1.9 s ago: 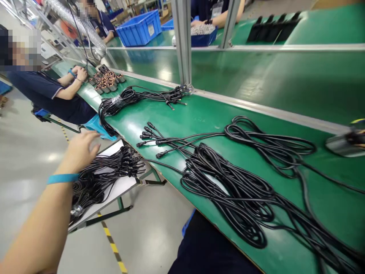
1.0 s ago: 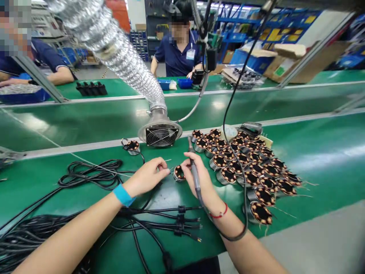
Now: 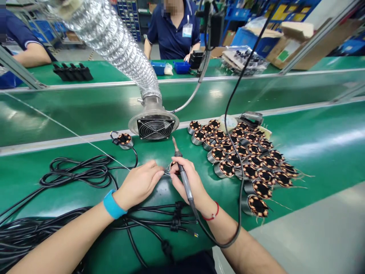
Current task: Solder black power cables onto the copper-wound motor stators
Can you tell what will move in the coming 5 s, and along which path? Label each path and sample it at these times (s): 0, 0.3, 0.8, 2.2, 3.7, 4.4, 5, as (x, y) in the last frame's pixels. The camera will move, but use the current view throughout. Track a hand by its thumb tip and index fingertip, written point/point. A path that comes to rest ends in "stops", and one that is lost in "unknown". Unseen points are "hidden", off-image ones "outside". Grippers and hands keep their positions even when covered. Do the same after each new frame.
soldering iron: (184, 178) (183, 177) (188, 176) (208, 211) hidden hidden hidden
thin solder wire: (94, 146) (88, 150) (96, 156) (113, 162) (114, 155) hidden hidden
left hand: (162, 172)/(164, 175) (162, 170)/(161, 177) (167, 173)/(170, 177) (163, 172)/(164, 176) (166, 168)/(169, 166) unknown
right hand: (174, 174)/(171, 159) (173, 174)/(170, 159) (175, 173)/(174, 157) (189, 199)/(189, 192) unknown

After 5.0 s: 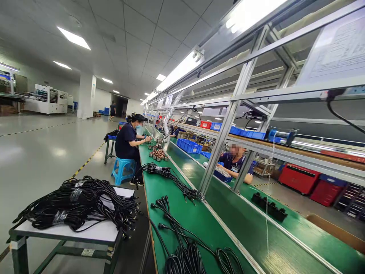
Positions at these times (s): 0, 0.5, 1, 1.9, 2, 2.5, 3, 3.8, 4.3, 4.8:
thin solder wire: hidden outside outside outside outside outside outside hidden hidden (250, 259)

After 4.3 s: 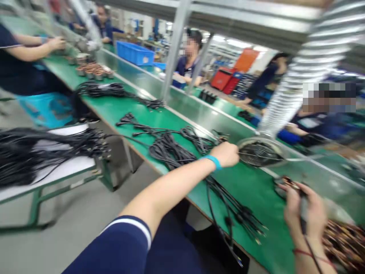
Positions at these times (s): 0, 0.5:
copper-wound stator with black cable: (220, 138) (225, 154)
left hand: (237, 155)/(237, 157) (237, 152)/(230, 145)

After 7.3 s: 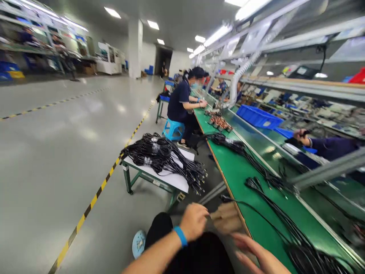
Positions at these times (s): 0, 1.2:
white-topped cart with black cable bundles: (160, 164) (168, 154)
left hand: (207, 221)/(213, 218) (183, 166)/(192, 157)
right hand: (233, 240)/(230, 230) (183, 174)/(183, 177)

